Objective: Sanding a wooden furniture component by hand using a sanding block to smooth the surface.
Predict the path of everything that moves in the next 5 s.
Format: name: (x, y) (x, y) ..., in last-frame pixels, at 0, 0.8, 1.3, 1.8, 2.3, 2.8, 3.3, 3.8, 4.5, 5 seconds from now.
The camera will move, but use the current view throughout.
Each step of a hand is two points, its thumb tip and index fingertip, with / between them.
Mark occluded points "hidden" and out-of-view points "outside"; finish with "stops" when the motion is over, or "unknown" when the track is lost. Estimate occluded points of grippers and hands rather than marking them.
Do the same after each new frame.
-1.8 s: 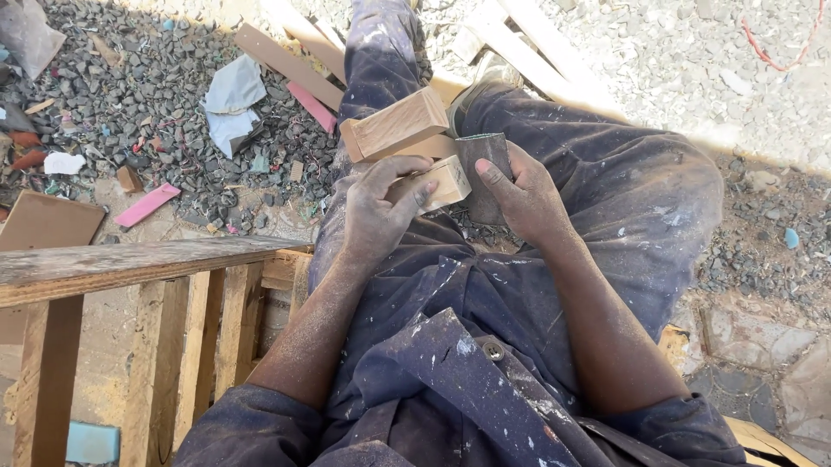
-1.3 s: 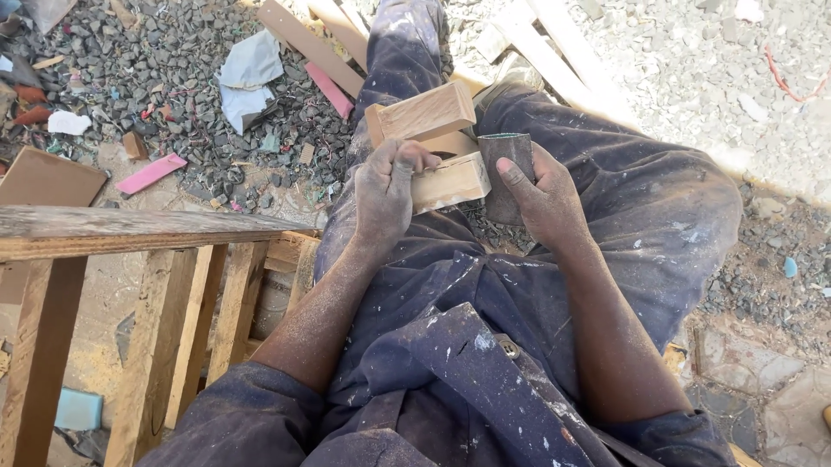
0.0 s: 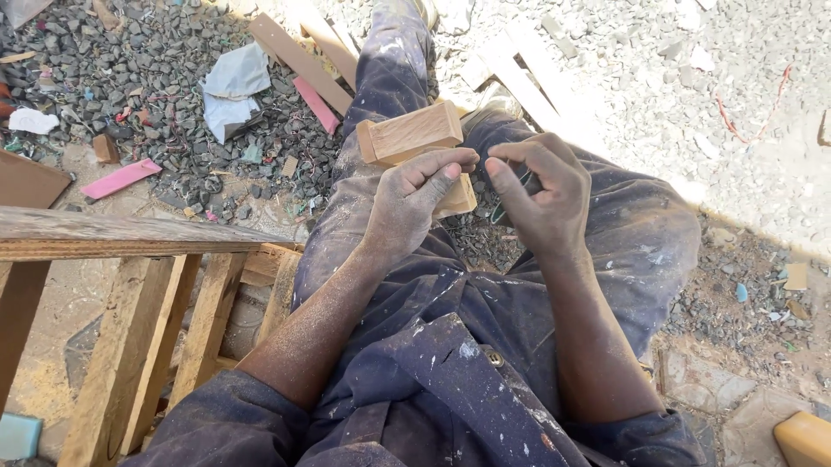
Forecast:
folded dark sandpaper with teal backing: (515, 192) (513, 212) (505, 212) (498, 227) (500, 227) (499, 228) (498, 227) (500, 228) (481, 230) (492, 225)
left hand: (454, 163)/(469, 153) (446, 166)/(448, 161) (433, 171)/(437, 160) (432, 188)/(441, 180) (439, 191)/(441, 180) (441, 178)/(438, 183) (436, 176)/(437, 180) (440, 185)/(443, 180) (422, 160)/(432, 170) (434, 164)/(439, 159)
right hand: (495, 159)/(494, 151) (519, 168)/(517, 179) (497, 158)/(511, 120) (475, 181)/(477, 155) (475, 181)/(477, 157) (476, 180)/(474, 158) (477, 181)/(475, 159) (477, 183)/(475, 159) (447, 196)/(459, 161) (459, 197)/(471, 162)

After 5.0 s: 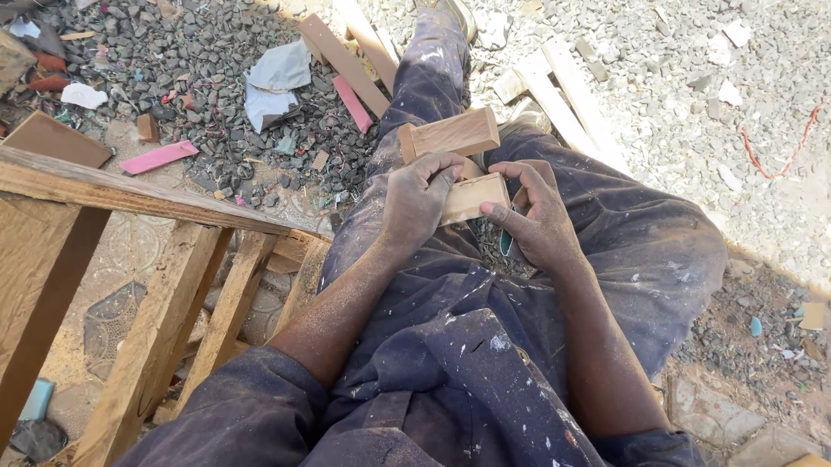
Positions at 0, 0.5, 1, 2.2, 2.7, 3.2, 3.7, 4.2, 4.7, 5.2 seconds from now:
V-shaped wooden furniture component: (461, 152) (460, 153) (460, 144) (478, 149) (507, 143) (530, 146) (549, 177) (557, 194) stops
folded dark sandpaper with teal backing: (509, 233) (509, 236) (509, 237) (538, 232) (571, 234) (605, 208) (647, 254) (645, 260) (637, 251) (637, 246)
left hand: (458, 169)/(463, 165) (465, 173)/(459, 167) (474, 184)/(460, 185) (467, 174)/(474, 168) (539, 219)/(531, 173) (575, 210)/(558, 181) (577, 228)/(573, 211) (588, 234)/(579, 239) (581, 236)/(570, 240) (583, 230)/(572, 236)
right hand: (480, 203)/(493, 171) (482, 198)/(495, 165) (482, 198)/(495, 167) (515, 188)/(525, 161) (574, 172)/(568, 155) (652, 191)/(660, 151) (649, 219)/(668, 221) (619, 217)/(658, 235) (607, 206)/(652, 223) (608, 215)/(649, 223)

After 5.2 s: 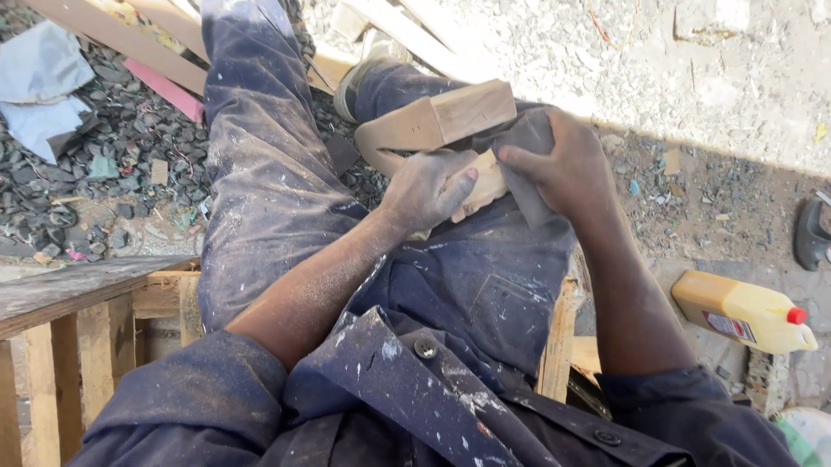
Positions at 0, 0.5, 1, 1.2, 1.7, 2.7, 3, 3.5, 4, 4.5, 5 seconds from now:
folded dark sandpaper with teal backing: (528, 170) (539, 185) (552, 202) (567, 192) (532, 175) (530, 171) (541, 186) (529, 173) (536, 172) (541, 171) (543, 162)
left hand: (473, 170)/(465, 177) (479, 177)/(474, 179) (488, 168)/(471, 185) (474, 161)/(479, 173) (469, 166)/(478, 161) (473, 168)/(464, 177) (468, 172)/(468, 170) (467, 176)/(469, 170) (468, 176)/(468, 173) (466, 173)/(466, 172) (467, 169)/(471, 165)
right hand: (495, 145)/(535, 142) (512, 170)/(548, 170) (519, 185)/(545, 182) (537, 170)/(571, 177) (502, 150)/(537, 148) (491, 152)/(538, 149) (511, 173)/(545, 165) (493, 146)/(535, 144) (503, 157)/(543, 151) (509, 160)/(544, 147) (511, 134)/(550, 137)

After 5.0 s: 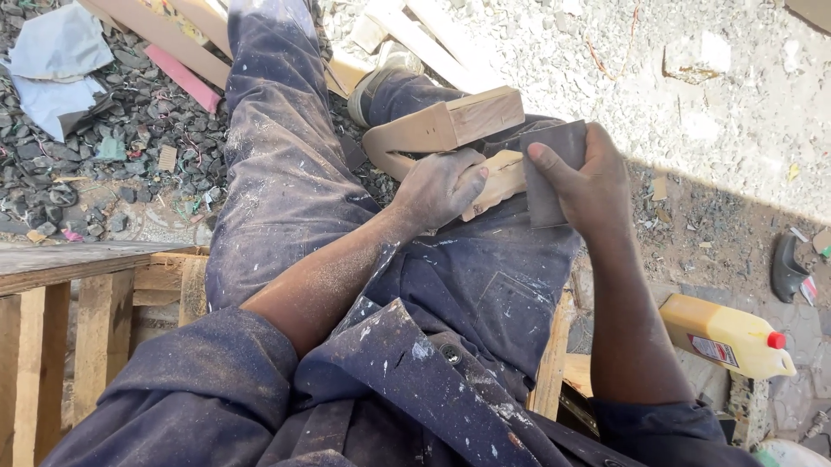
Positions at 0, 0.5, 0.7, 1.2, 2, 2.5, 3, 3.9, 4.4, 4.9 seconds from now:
folded dark sandpaper with teal backing: (553, 173) (556, 169) (544, 164) (556, 179) (548, 187) (547, 184) (544, 184) (543, 198) (529, 188) (525, 188)
left hand: (482, 174)/(483, 171) (481, 178)/(481, 170) (482, 179)/(483, 170) (488, 190)/(482, 163) (488, 205)/(494, 168) (488, 201)/(499, 159) (489, 201)/(500, 160) (486, 204)/(497, 160) (490, 206)/(499, 163) (491, 202)/(493, 165)
right hand: (526, 144)/(560, 151) (532, 138)/(571, 149) (520, 134)/(555, 144) (531, 157)/(570, 156) (518, 171)/(551, 162) (519, 167)/(552, 154) (523, 167)/(550, 156) (516, 185)/(542, 179) (504, 170)/(537, 166) (501, 173)/(531, 164)

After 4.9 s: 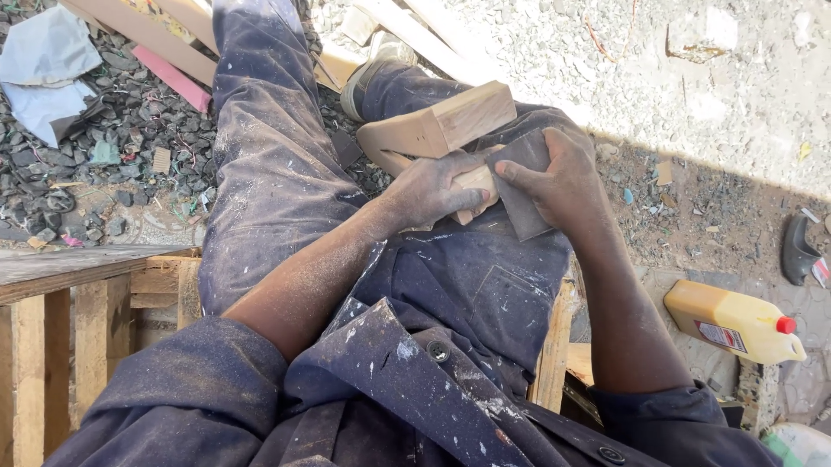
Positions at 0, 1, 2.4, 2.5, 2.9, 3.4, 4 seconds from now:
V-shaped wooden furniture component: (440, 136) (437, 143) (438, 133) (440, 133) (448, 126) stops
folded dark sandpaper with teal backing: (523, 183) (523, 186) (535, 182) (557, 172) (564, 169) (569, 159) (568, 171)
left hand: (488, 198)/(490, 161) (490, 198)/(486, 155) (485, 183)/(486, 146) (481, 185)/(488, 152) (488, 173)/(498, 149) (486, 160)/(501, 150) (492, 169)/(503, 154)
right hand: (498, 169)/(529, 158) (499, 171)/(529, 162) (522, 159)/(547, 138) (560, 140)/(572, 163) (566, 141)/(581, 162) (572, 139)/(606, 132) (559, 159)/(577, 161)

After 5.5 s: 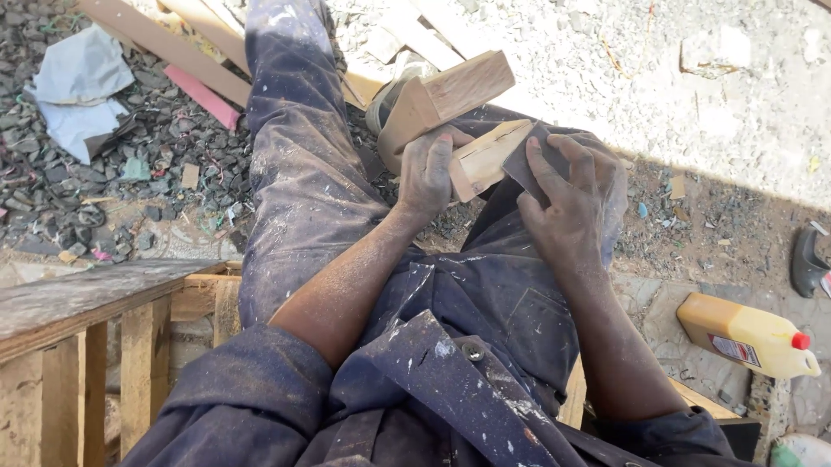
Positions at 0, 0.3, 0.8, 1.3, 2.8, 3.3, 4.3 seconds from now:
V-shaped wooden furniture component: (441, 113) (435, 112) (428, 112) (424, 117) (422, 117) (428, 118) (427, 123)
folded dark sandpaper with teal backing: (534, 162) (519, 167) (530, 171) (497, 192) (486, 201) (479, 180) (478, 186)
left hand: (445, 139)/(479, 142) (440, 136)/(474, 141) (435, 129)/(467, 132) (436, 133)/(467, 142) (434, 137)/(460, 149) (441, 135)/(465, 151) (439, 133)/(463, 162)
right hand: (530, 195)/(526, 142) (516, 195)/(510, 150) (533, 186)/(543, 141) (462, 183)/(526, 145) (448, 189)/(498, 181) (441, 165)/(488, 161) (441, 169)/(491, 172)

